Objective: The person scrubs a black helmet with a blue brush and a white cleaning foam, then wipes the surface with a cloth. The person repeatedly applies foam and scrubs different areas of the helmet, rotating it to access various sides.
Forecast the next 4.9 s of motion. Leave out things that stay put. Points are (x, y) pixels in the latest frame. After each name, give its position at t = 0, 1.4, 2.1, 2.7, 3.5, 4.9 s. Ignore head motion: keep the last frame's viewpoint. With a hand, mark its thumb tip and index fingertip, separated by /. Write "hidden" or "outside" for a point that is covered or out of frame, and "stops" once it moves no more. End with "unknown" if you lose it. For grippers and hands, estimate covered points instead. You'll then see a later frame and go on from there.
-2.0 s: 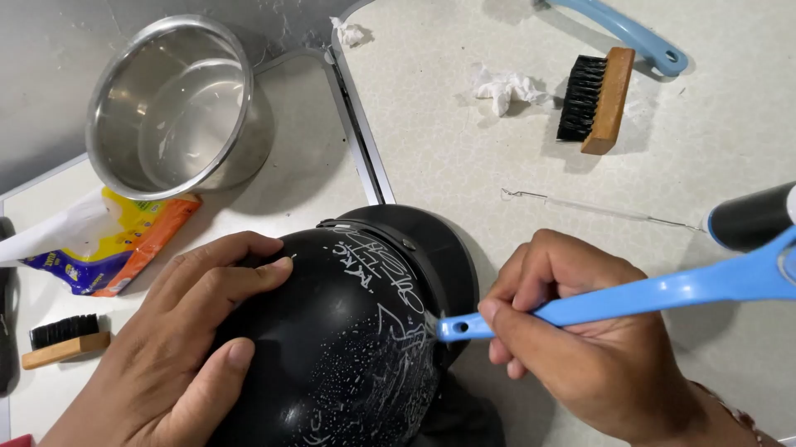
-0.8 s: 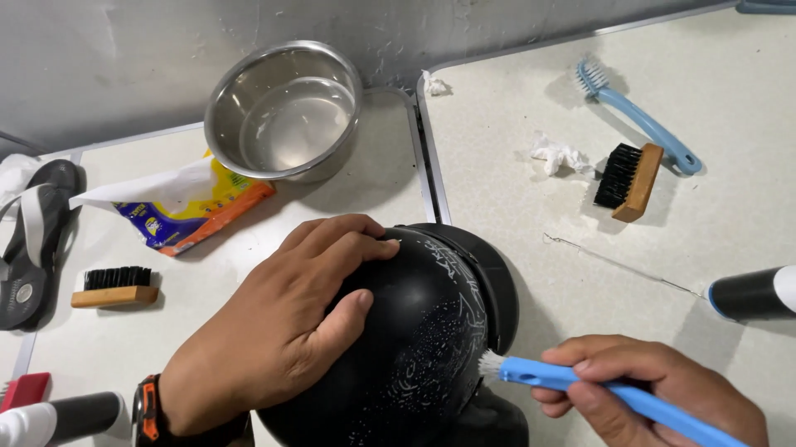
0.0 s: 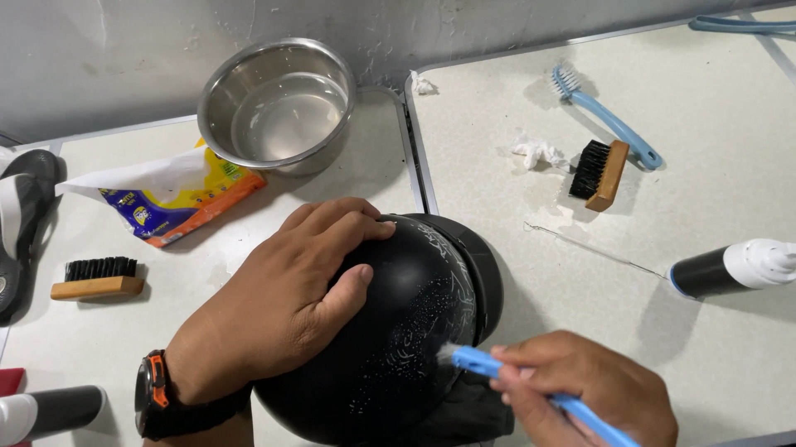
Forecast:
long blue double-ended brush: (582, 413) (618, 415) (651, 359) (641, 343) (639, 378) (601, 421)
black helmet with white markings: (373, 329) (381, 325) (386, 316) (393, 309) stops
right hand: (495, 367)/(508, 382) (529, 360)/(561, 389) (538, 316)/(575, 345) (531, 297)/(572, 326) (521, 334)/(575, 361) (525, 361)/(572, 398)

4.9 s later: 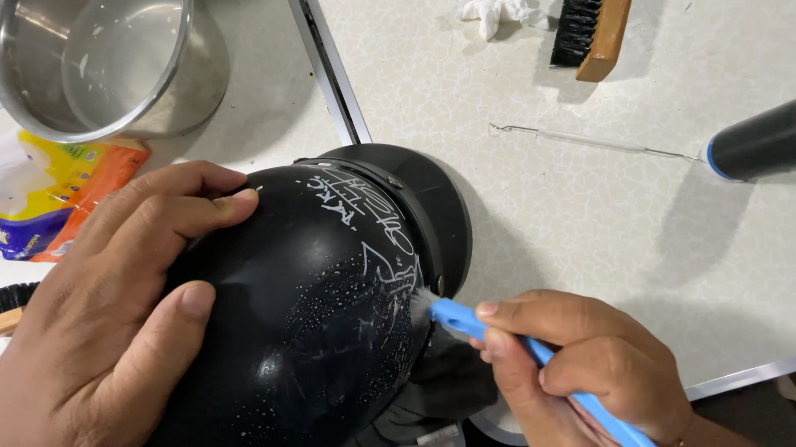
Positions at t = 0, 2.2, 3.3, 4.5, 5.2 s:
long blue double-ended brush: (597, 416) outside outside outside outside
black helmet with white markings: (305, 298) (323, 333) stops
black and white foam pump bottle: (759, 144) outside (718, 290) outside outside
left hand: (201, 283)/(254, 201) outside outside outside outside/(106, 439)
right hand: (489, 336)/(554, 384) (706, 227)/outside (613, 295)/(763, 160) outside outside

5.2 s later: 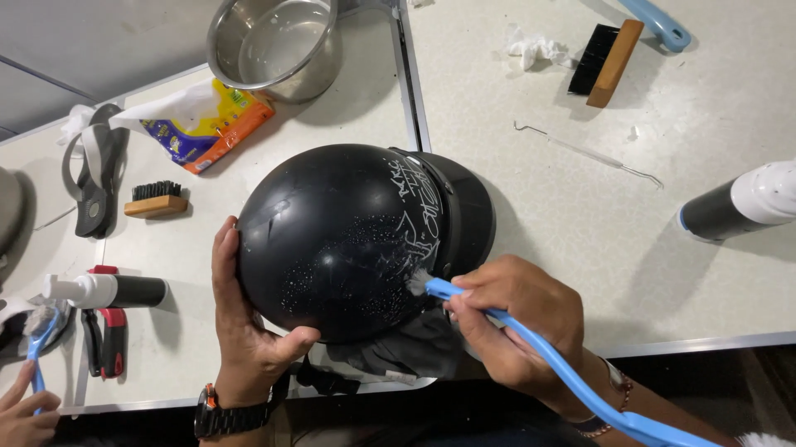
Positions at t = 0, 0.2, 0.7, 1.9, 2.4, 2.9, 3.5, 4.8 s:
long blue double-ended brush: (575, 385) (585, 376) (584, 380) (556, 374) (565, 373) (572, 364) (562, 371) (621, 242)
right hand: (455, 301)/(468, 307) (457, 294)/(470, 300) (454, 287)/(467, 301) (454, 287)/(467, 299) (458, 280)/(466, 291) (458, 275)/(474, 286) (457, 282)/(473, 293) (483, 237)/(505, 257)

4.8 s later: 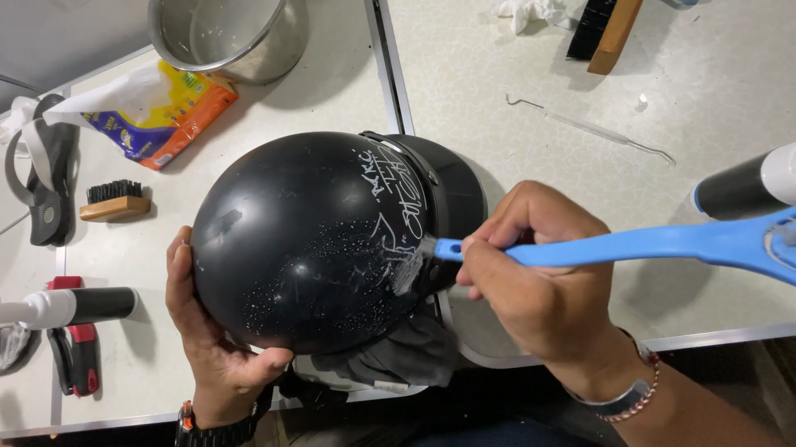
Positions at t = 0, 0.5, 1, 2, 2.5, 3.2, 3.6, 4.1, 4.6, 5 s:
long blue double-ended brush: (634, 243) (640, 246) (640, 238) (606, 239) (621, 226) (625, 212) (617, 228) (621, 205) (624, 210) (622, 235)
right hand: (471, 238)/(497, 263) (474, 244)/(497, 267) (468, 249)/(498, 274) (451, 268)/(489, 289) (463, 246)/(493, 271) (468, 236)/(487, 258) (465, 237)/(490, 265) (475, 230)/(494, 248) (467, 236)/(485, 258) (461, 256)/(480, 289)

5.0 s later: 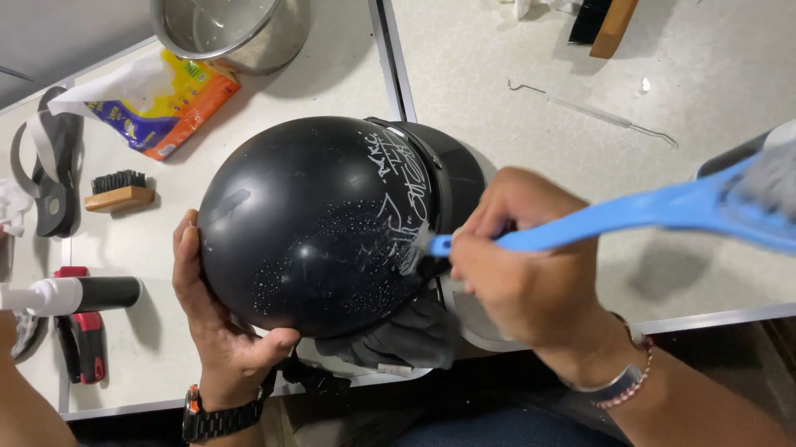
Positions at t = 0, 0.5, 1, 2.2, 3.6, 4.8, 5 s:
long blue double-ended brush: (622, 212) (595, 350) (559, 365) (636, 285) (614, 284) (626, 253) (631, 261)
right hand: (463, 237)/(483, 268) (481, 273)/(495, 264) (452, 316)/(457, 295) (511, 284)/(476, 295) (499, 257)/(480, 244) (489, 257)/(471, 252) (487, 259)/(472, 251)

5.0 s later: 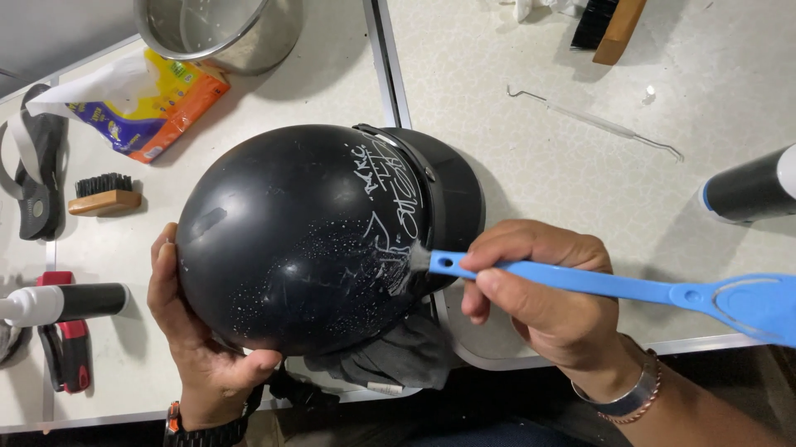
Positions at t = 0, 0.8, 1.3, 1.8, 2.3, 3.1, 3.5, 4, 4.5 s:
long blue double-ended brush: (634, 289) (640, 292) (634, 333) (623, 338) (619, 343) (621, 322) (624, 292) (623, 268) (619, 259)
right hand: (481, 280)/(465, 271) (479, 269)/(464, 264) (463, 298)/(447, 295) (449, 297)/(431, 294) (444, 290)/(426, 280) (434, 288)/(412, 281) (439, 256)/(422, 246) (432, 252)/(412, 242) (425, 248)/(407, 242)

